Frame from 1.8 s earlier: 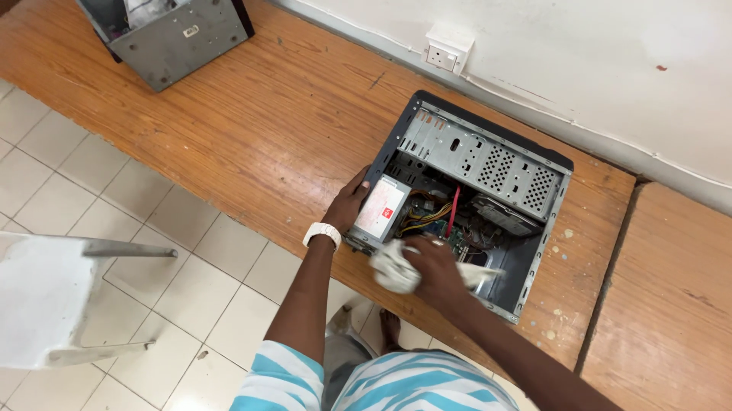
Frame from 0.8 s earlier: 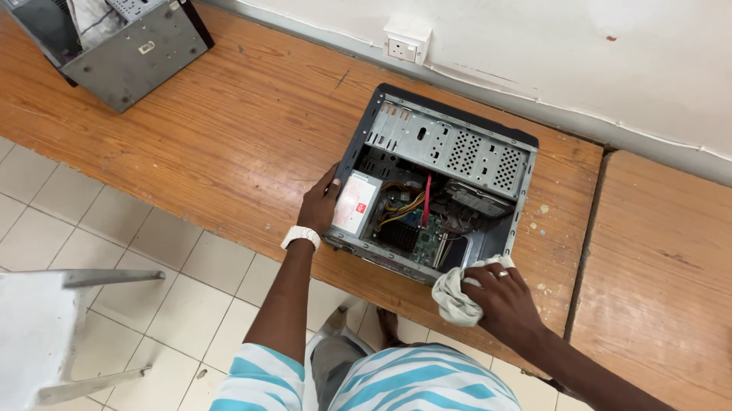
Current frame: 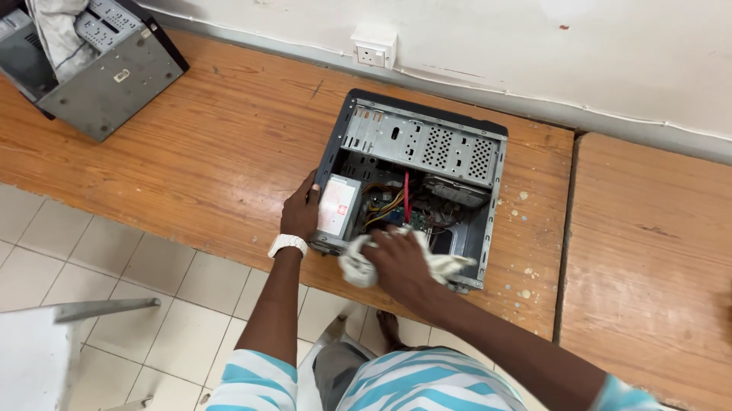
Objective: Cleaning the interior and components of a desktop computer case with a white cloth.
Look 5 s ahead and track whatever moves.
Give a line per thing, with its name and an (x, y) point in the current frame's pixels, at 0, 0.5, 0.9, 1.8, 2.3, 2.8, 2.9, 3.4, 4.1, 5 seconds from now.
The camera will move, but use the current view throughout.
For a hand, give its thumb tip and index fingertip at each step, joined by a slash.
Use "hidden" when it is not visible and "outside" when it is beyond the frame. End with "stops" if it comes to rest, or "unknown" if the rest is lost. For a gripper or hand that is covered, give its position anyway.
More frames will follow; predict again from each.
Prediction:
white cleaning cloth: (365, 261) (471, 284) (489, 276) (503, 158) (497, 201) (483, 119) (464, 114) (422, 119) (461, 118) (408, 110)
left hand: (317, 186)/(316, 169) (315, 191)/(306, 168) (406, 200)/(408, 165) (441, 218)/(446, 182) (430, 165)/(427, 136) (428, 169)/(424, 142) (429, 170)/(424, 142) (427, 166)/(418, 140) (382, 137)/(375, 111) (381, 136)/(369, 108)
right hand: (376, 269)/(367, 253) (477, 299)/(476, 274) (489, 281)/(500, 264) (499, 159)/(515, 145) (494, 202)/(510, 185) (478, 126)/(489, 108) (454, 124)/(461, 103) (429, 132)/(430, 109) (460, 128)/(469, 115) (415, 120)/(417, 103)

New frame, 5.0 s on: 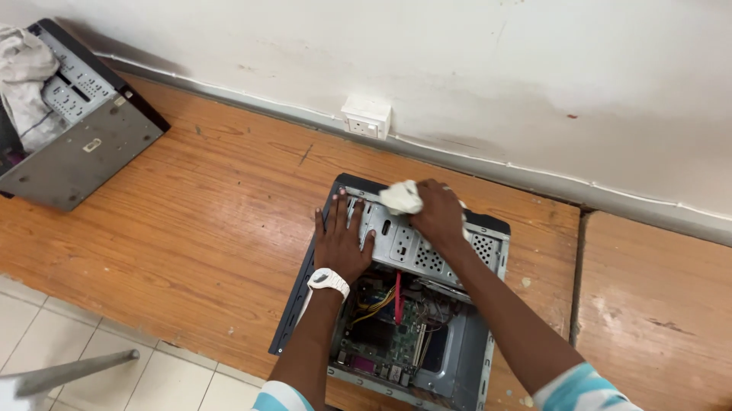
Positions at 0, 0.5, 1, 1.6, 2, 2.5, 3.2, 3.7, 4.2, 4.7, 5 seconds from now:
white cleaning cloth: (403, 199) (474, 219) (470, 214) (416, 212) (478, 226) (442, 210) (352, 192) (474, 217) (382, 192) (370, 209) (356, 212)
left hand: (371, 232)/(358, 199) (370, 234)/(356, 202) (372, 235)/(358, 203) (373, 243)/(362, 207) (347, 233)/(335, 200) (338, 227)/(322, 199) (343, 229)/(332, 206) (334, 227)/(323, 204) (335, 225)/(329, 204) stops
right hand: (410, 209)/(413, 191) (480, 231)/(481, 211) (473, 226)/(478, 211) (427, 223)/(429, 203) (485, 239)/(486, 221) (447, 221)/(452, 207) (358, 204)/(363, 183) (465, 226)/(481, 212) (379, 208)/(394, 190) (381, 222)/(385, 197) (368, 224)/(364, 198)

